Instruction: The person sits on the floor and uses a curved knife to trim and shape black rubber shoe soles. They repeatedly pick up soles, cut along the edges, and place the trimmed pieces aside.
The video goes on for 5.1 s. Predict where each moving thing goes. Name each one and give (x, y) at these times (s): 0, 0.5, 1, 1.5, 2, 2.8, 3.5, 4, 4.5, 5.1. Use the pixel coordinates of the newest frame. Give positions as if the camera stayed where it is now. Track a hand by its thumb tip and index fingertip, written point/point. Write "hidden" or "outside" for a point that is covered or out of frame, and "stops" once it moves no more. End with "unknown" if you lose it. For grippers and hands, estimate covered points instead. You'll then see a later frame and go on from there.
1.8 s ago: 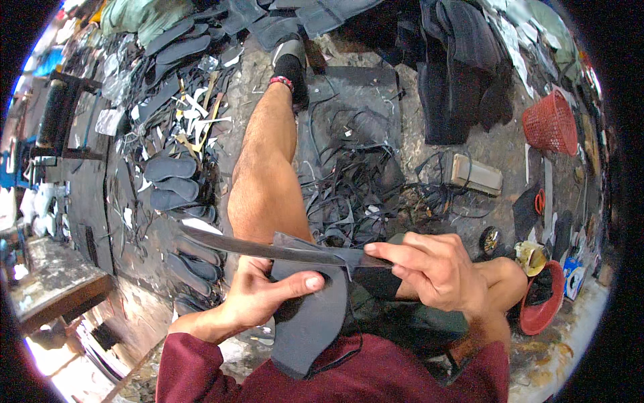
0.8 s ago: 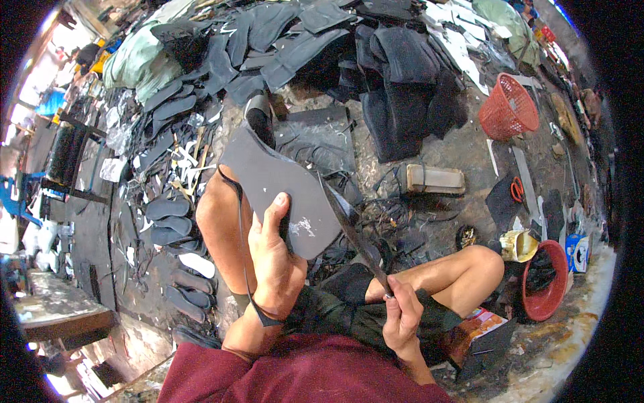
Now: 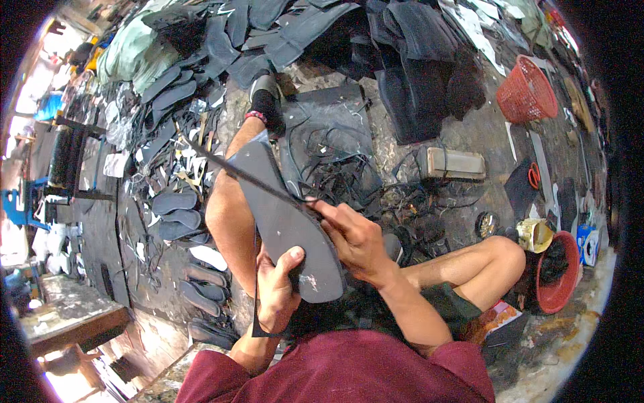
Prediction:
curved knife: (257, 183) (253, 221) (277, 233) (309, 119) (374, 251) (312, 215) (463, 111) (537, 170) (506, 132) (587, 140)
black rubber sole with white mark: (287, 222) (294, 276) (290, 297) (277, 278) (289, 199) (285, 224) (394, 163) (463, 180) (378, 161) (171, 214)
left hand: (302, 250)/(292, 225) (261, 238)/(274, 225) (289, 256)/(296, 244) (258, 275)/(288, 224) (309, 213)/(316, 213) (296, 250)/(316, 254) (369, 225)/(370, 187) (331, 268)/(334, 263) (367, 251)/(311, 196) (190, 196)/(172, 205)
right hand: (326, 224)/(316, 202) (336, 264)/(327, 247) (362, 262)/(346, 238) (386, 233)/(371, 204) (399, 289)/(399, 272) (356, 256)/(351, 235) (412, 178)/(420, 173) (496, 172)/(496, 178) (471, 177)/(460, 164) (565, 195)/(569, 183)

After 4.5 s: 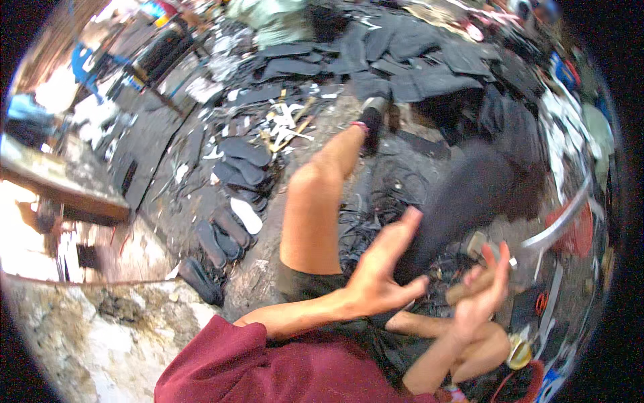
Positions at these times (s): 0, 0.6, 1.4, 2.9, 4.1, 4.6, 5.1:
curved knife: (543, 237) (598, 276) (501, 289) (541, 285) (384, 279) (354, 211) (415, 178)
black rubber sole with white mark: (453, 212) (241, 162) stops
black rubber sole: hidden hidden hidden (444, 244) (354, 216) (348, 226) (358, 235)
black rubber sole: hidden hidden hidden (451, 210) (393, 205) (384, 227) (419, 197)
left hand: (413, 273)/(403, 208) (261, 157)/(240, 154) (467, 243)/(485, 247) (423, 227)/(440, 220) (359, 222)/(351, 202) (353, 239)/(342, 212) (363, 256)/(356, 229)
right hand: (506, 258)/(501, 247) (562, 313)/(569, 308) (479, 309)/(484, 310) (501, 298)/(500, 298) (390, 319)/(399, 300) (392, 275)/(392, 260) (376, 260)/(403, 222)

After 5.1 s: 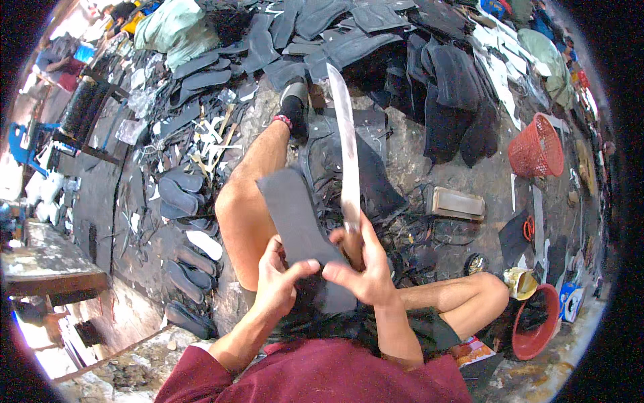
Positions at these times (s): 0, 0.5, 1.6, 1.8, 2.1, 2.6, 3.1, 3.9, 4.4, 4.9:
curved knife: (348, 161) (327, 277) (330, 169) (415, 148) (382, 261) (295, 209) (260, 157) (281, 251) (385, 240) (360, 265)
black rubber sole: (305, 240) (280, 305) (267, 242) (310, 190) (313, 205) (293, 228) (299, 252) (293, 304) (283, 191) (288, 206)
left hand: (316, 260)/(302, 233) (271, 240)/(284, 243) (257, 244)/(285, 213) (320, 209)/(321, 194) (333, 221)/(340, 209) (316, 267)/(319, 243) (305, 281)/(304, 247) (300, 262)/(303, 253) (307, 207)/(299, 191) (316, 215)/(321, 209)
right hand: (331, 260)/(349, 211) (365, 310)/(361, 293) (381, 261)/(374, 226) (396, 272)/(392, 235) (401, 315)/(403, 297) (350, 267)/(347, 246) (330, 224)/(320, 196) (363, 269)/(348, 238) (404, 298)/(408, 275) (390, 313)/(392, 297)

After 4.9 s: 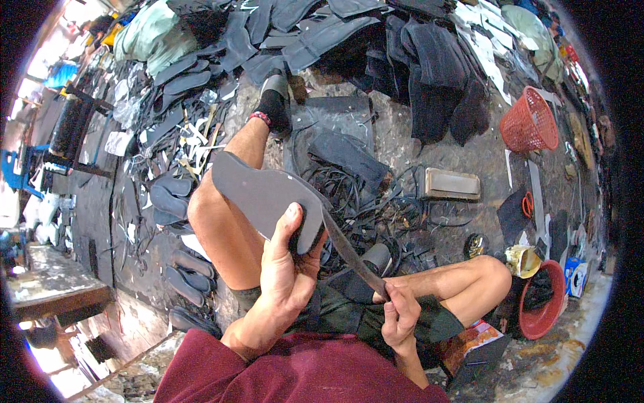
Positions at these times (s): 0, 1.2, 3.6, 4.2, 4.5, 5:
curved knife: (349, 254) (408, 113) (259, 224) (325, 286) (264, 232) (221, 217)
black rubber sole: (269, 201) (342, 181) (168, 200) stops
black rubber sole: (350, 159) hidden (297, 308) (286, 299) (285, 304) (286, 306)
left hand: (291, 207)/(297, 201) (309, 266)/(245, 218) (278, 257)/(282, 245) (254, 242)/(262, 234) (265, 247)/(271, 236) (268, 255)/(272, 243)
right hand: (386, 301)/(386, 284) (362, 159)/(370, 143) (350, 251)/(337, 229) (360, 313)/(354, 296) (341, 264)/(328, 240) (315, 244)/(298, 220)

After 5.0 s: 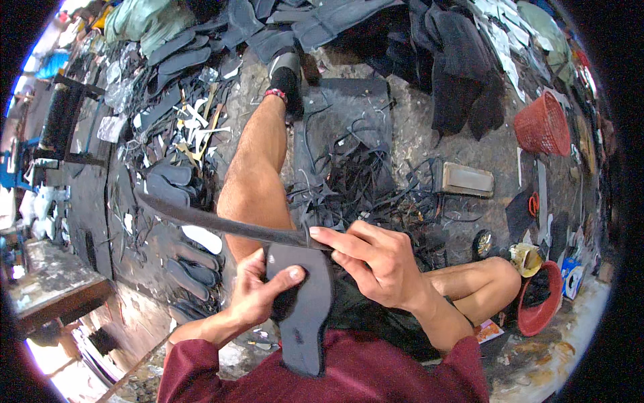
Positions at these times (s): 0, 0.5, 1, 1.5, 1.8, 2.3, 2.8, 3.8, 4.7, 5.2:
curved knife: (236, 228) (420, 256) (371, 225) (307, 225) (268, 170) (304, 274) (282, 249) (396, 262) (260, 161) (310, 188)
black rubber sole: (300, 305) (229, 186) (310, 207) (306, 242) (313, 247) (292, 313) (294, 306) (323, 201) (296, 224) (298, 237)
left hand: (293, 268)/(295, 252) (247, 188)/(245, 168) (332, 222)/(338, 210) (342, 289)/(333, 255) (341, 305)/(337, 264) (268, 247)/(281, 247) (296, 270)/(299, 257) (342, 221)/(342, 207) (314, 269)/(315, 237) (308, 288)/(314, 257)
right hand: (345, 256)/(328, 230) (428, 278)/(431, 252) (407, 283)/(411, 265) (383, 273)/(373, 250) (337, 236)/(329, 202) (354, 299)/(350, 281) (372, 274)/(358, 253) (410, 302)/(418, 282) (329, 224)/(324, 195) (370, 241)/(368, 217)

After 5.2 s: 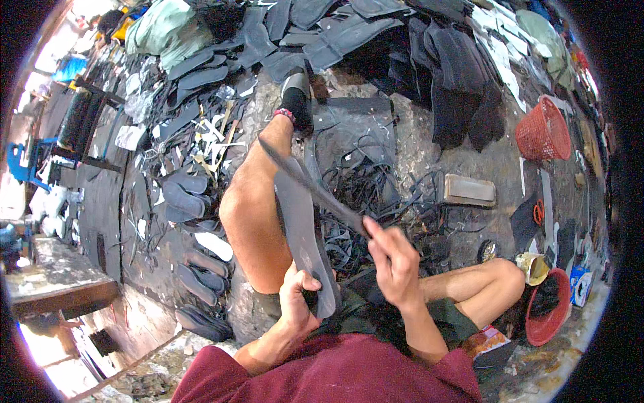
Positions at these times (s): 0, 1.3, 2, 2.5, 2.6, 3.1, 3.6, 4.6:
curved knife: (317, 191) (462, 162) (487, 100) (493, 101) (517, 121) (526, 193) (461, 180) (313, 197)
black rubber sole: (305, 237) (230, 218) hidden hidden hidden hidden hidden hidden
black rubber sole: hidden hidden hidden (439, 110) (417, 117) (378, 237) (329, 188) (302, 215)
black rubber sole: hidden hidden hidden (460, 109) (453, 117) (416, 267) (372, 155) (347, 191)
left hand: (312, 284)/(320, 257) (262, 273)/(228, 248) (200, 303)/(185, 307) (215, 234)/(197, 213) (292, 210)/(254, 174) (350, 281)/(366, 238) (344, 214)/(332, 199) (315, 239)/(291, 214)
right hand: (371, 241)/(369, 218) (450, 200)/(432, 180) (461, 128)/(473, 127) (461, 135)/(470, 136) (470, 160)/(481, 158) (463, 236)/(473, 234) (410, 259)/(418, 252) (372, 261)/(369, 250)

